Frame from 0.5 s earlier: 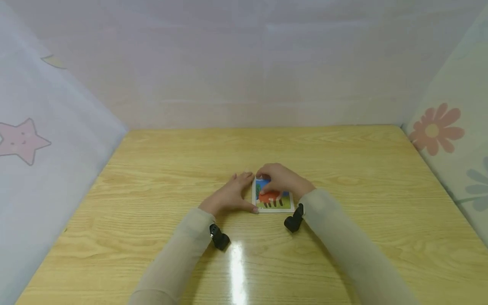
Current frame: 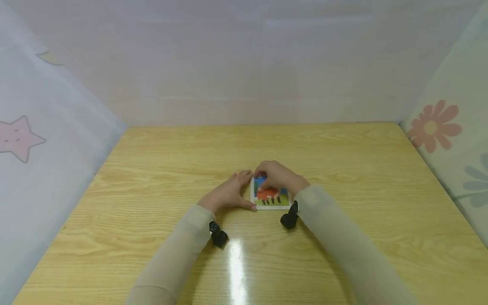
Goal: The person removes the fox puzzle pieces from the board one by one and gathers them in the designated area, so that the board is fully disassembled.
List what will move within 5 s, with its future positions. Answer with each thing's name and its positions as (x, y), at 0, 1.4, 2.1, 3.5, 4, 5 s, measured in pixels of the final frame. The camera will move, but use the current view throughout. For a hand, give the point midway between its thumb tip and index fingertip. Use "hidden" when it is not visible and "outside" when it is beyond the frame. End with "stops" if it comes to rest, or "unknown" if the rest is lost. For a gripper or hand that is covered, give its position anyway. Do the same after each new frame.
blue sky and green treetop puzzle piece: (259, 181) (259, 181) (261, 180) (259, 180) (275, 172) (296, 176)
right hand: (250, 184) (250, 184) (250, 182) (251, 178) (266, 171) (289, 175)

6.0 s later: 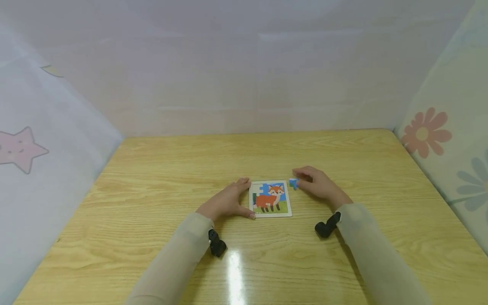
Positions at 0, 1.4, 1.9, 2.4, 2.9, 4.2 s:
right hand: (288, 177) (258, 186) (256, 189) (258, 192) (258, 191) (258, 186)

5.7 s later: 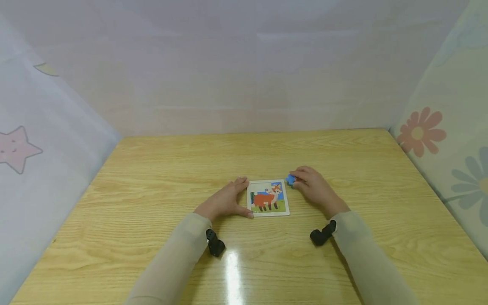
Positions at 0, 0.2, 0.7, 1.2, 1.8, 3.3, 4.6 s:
blue sky puzzle piece with fox ear: (291, 180) (295, 180) (304, 181) (304, 181) (305, 180) (309, 179) hidden
right hand: (285, 178) (290, 178) (298, 178) (299, 180) (299, 179) (268, 183) (266, 188)

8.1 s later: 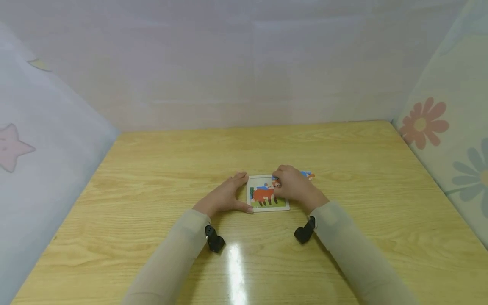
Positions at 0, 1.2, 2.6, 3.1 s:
fox face puzzle piece: (276, 181) (294, 176) (320, 176) (320, 176)
right hand: (268, 184) (288, 174) (313, 175) (313, 175)

